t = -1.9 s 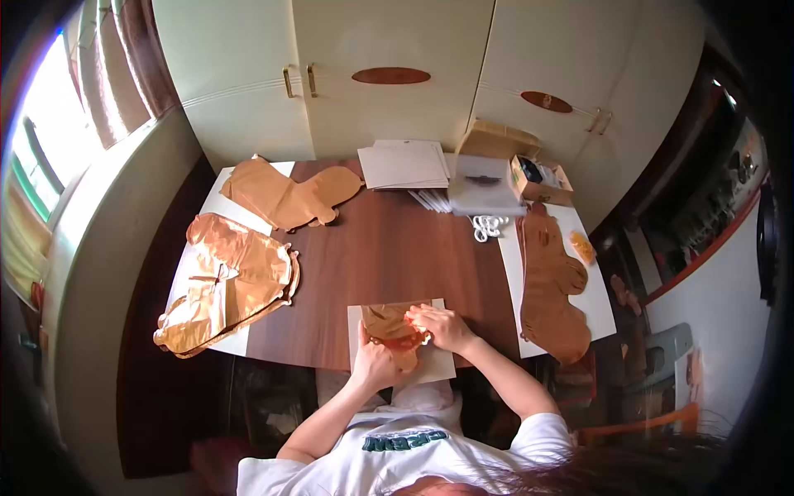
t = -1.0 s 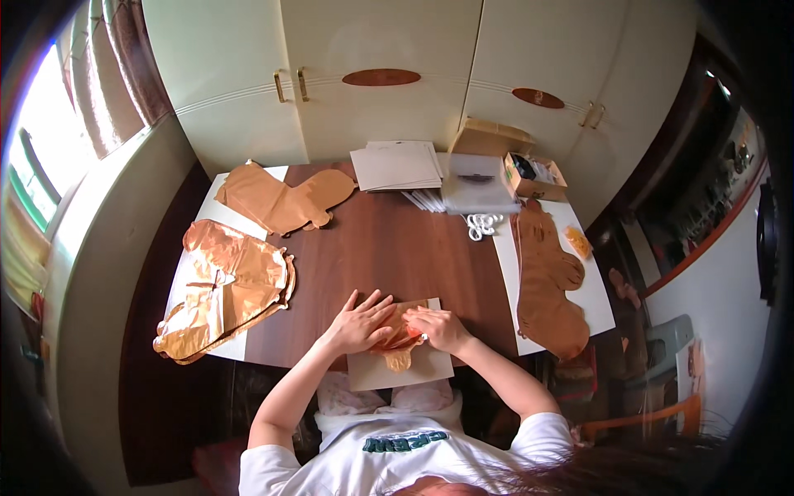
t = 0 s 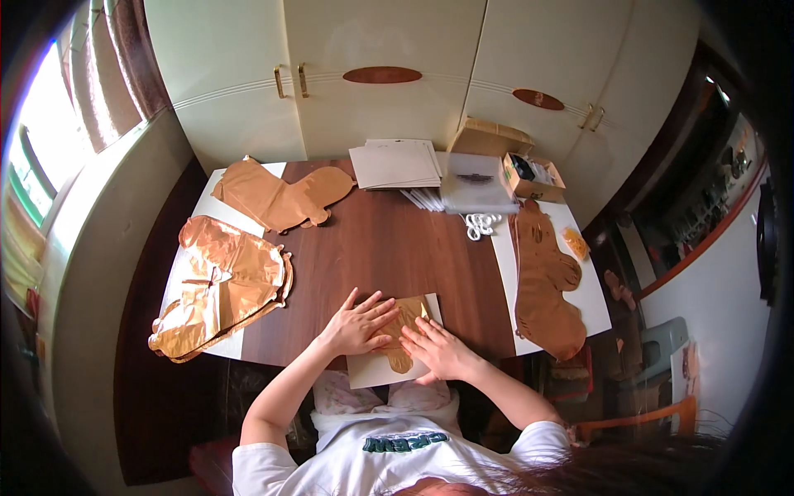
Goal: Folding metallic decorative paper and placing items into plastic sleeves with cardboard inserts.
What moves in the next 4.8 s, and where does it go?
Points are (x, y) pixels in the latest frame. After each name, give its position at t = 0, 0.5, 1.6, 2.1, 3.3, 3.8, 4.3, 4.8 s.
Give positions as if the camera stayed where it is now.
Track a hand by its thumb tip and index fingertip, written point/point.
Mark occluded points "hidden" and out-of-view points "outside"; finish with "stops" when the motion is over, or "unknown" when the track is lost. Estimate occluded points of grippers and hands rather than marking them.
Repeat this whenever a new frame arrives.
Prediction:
folded copper foil balloon: (399, 326) (396, 327) (381, 326) (385, 334) (401, 329) (401, 331) (398, 335) (397, 326)
gray cardboard insert with hang hole: (382, 366) (382, 366) (382, 366) (382, 366) (378, 367) (417, 361) stops
left hand: (389, 338)/(396, 307) (391, 339)/(396, 306) (363, 334)/(365, 306) (394, 312)/(401, 287) (397, 333)/(408, 301) (396, 338)/(414, 309) (394, 336)/(413, 308) (381, 350)/(396, 327)
right hand: (414, 382)/(405, 338) (400, 315)/(404, 294) (397, 322)/(400, 302) (397, 325)/(402, 302) (417, 380)/(420, 341) (420, 308)/(421, 294) (415, 318)/(415, 300) (409, 340)/(414, 299)

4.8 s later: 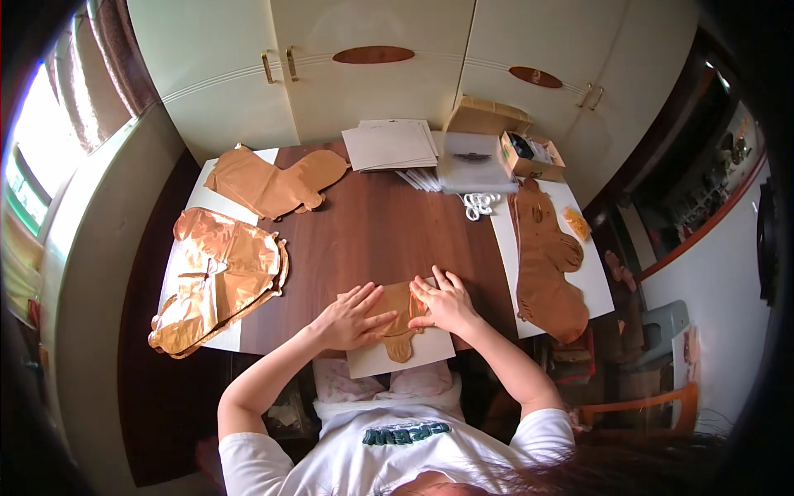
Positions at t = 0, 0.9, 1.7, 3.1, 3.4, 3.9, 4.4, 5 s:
folded copper foil balloon: (397, 311) (395, 320) (393, 325) (388, 324) (386, 324) (389, 321) (406, 310) (410, 312)
left hand: (381, 337)/(396, 312) (401, 301)/(409, 272) (400, 304)/(418, 283) (402, 303)/(419, 283) unknown
right hand: (409, 325)/(413, 282) (415, 328)/(418, 289) (401, 347)/(404, 320) (400, 317)/(404, 319) (400, 323)/(405, 323) (405, 331)/(406, 331) (383, 359)/(386, 326) (385, 370)/(386, 335)

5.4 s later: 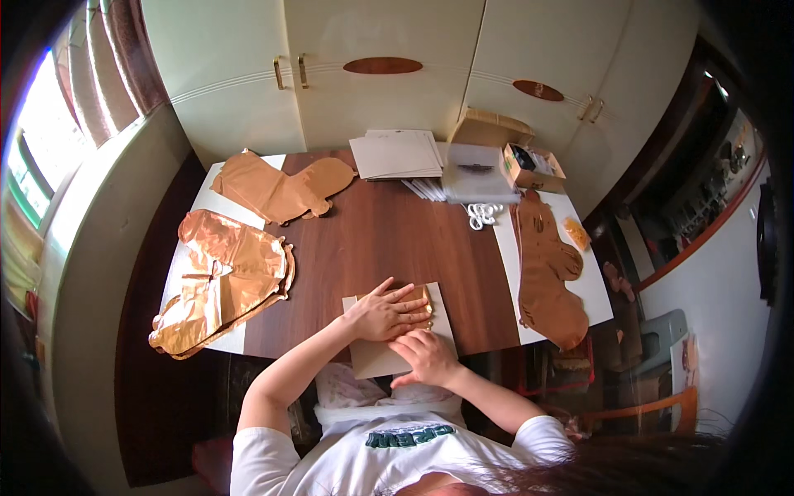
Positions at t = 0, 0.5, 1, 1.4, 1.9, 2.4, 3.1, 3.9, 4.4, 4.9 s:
folded copper foil balloon: (412, 304) (405, 314) (392, 305) (394, 314) (387, 316) (404, 318) (408, 317) (401, 332) stops
gray cardboard insert with hang hole: (378, 353) (378, 353) (378, 353) (378, 353) (378, 353) (378, 353) (434, 340) (484, 283) stops
left hand: (410, 329)/(429, 314) (410, 330)/(426, 314) (402, 357)/(421, 331) (387, 329)/(374, 299) (366, 322)/(349, 290) (406, 317)/(409, 285) stops
right hand: (390, 369)/(394, 341) (423, 298)/(416, 282) (409, 317)/(414, 282) (408, 334)/(411, 289) (408, 335)/(411, 290) (411, 333)/(414, 291) (448, 359)/(440, 351) (432, 350)/(429, 341) (413, 361)/(410, 350) (414, 361)/(410, 351)

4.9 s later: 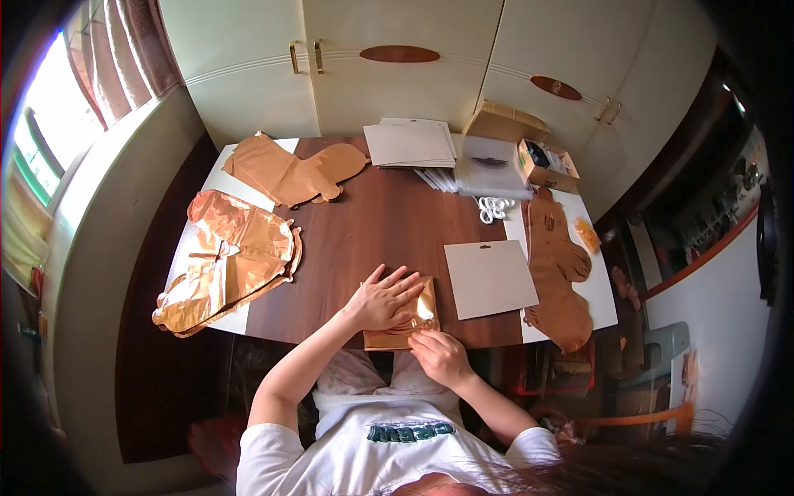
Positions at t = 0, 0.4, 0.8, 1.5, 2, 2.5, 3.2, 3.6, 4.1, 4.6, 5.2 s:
folded copper foil balloon: (407, 317) (405, 320) (401, 314) (397, 293) (396, 290) (392, 255) (392, 255) (392, 255) (392, 255) (391, 251) (398, 279)
gray cardboard insert with hang hole: (490, 278) (490, 278) (490, 278) (490, 265) (492, 253) (408, 328) (396, 330) (401, 326) (403, 323) (433, 338) (433, 338)
right hand: (415, 351)/(412, 341) (416, 351)/(413, 340) (475, 322)/(465, 295) (484, 296)/(480, 279) (486, 283)/(484, 274) (406, 380)/(393, 370) (421, 293)/(417, 285) (423, 285)/(418, 281) (422, 281)/(419, 280) (406, 253)/(414, 228) (419, 279)/(417, 273)

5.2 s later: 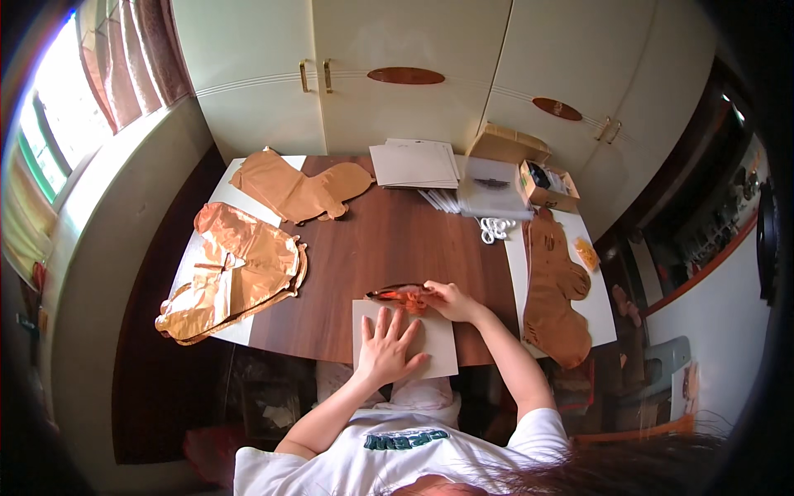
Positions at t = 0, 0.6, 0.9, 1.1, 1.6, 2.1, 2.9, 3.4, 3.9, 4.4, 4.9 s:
folded copper foil balloon: (402, 296) (397, 300) (395, 325) (395, 325) (395, 330) (400, 327) (405, 331) (400, 336) (402, 327) (404, 339) (404, 338)
left hand: (425, 354)/(415, 319) (424, 356)/(416, 322) (426, 356)/(420, 324) (423, 356)/(417, 325) (409, 362)/(409, 334) (385, 332)/(385, 307) (402, 355)/(394, 321) (381, 351)/(368, 317) (386, 331)/(373, 293) (415, 327)/(429, 293) (414, 326)/(429, 293)
right hand: (422, 297)/(420, 291) (421, 305)/(414, 293) (421, 321)/(410, 311) (422, 318)/(409, 309) (420, 325)/(411, 319) (420, 335)/(417, 331) (422, 339)/(419, 326) (426, 361)/(424, 323) (427, 357)/(423, 310) (427, 346)/(427, 305) (420, 350)/(424, 325)

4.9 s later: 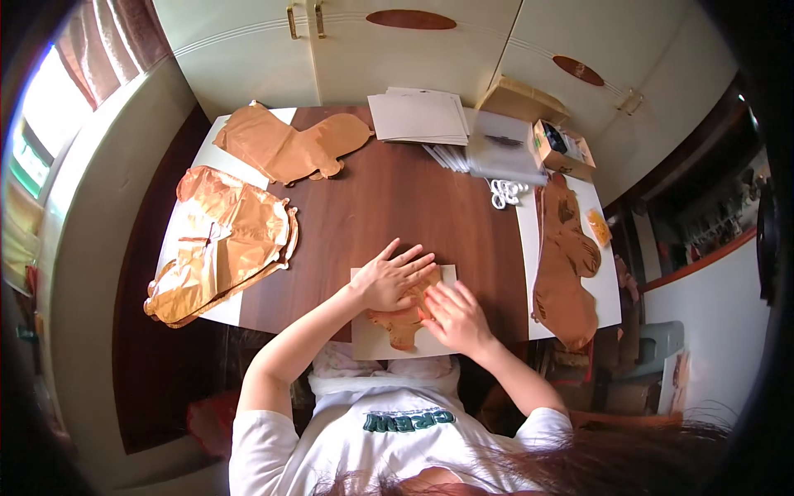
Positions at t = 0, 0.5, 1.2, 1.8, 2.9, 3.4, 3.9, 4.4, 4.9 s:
folded copper foil balloon: (404, 312) (399, 312) (395, 310) (415, 297) (411, 299) (405, 282) (395, 287) (406, 284) (413, 286)
gray cardboard insert with hang hole: (422, 342) (422, 342) (422, 342) (422, 342) (422, 342) (422, 342) (422, 342) (422, 342) (396, 335)
left hand: (415, 298)/(432, 262) (411, 289)/(432, 265) (410, 287)/(433, 267) (417, 291)/(438, 270) (420, 304)/(433, 284) (407, 336)/(415, 292) (384, 309)/(371, 267) (407, 289)/(388, 244) (405, 291)/(404, 252)
right hand: (421, 325)/(426, 297) (404, 321)/(412, 310) (409, 312)/(412, 311) (399, 349)/(408, 317) (431, 280)/(429, 255) (419, 299)/(426, 258) (420, 313)/(425, 259) (420, 309)/(426, 257) (407, 346)/(402, 332)

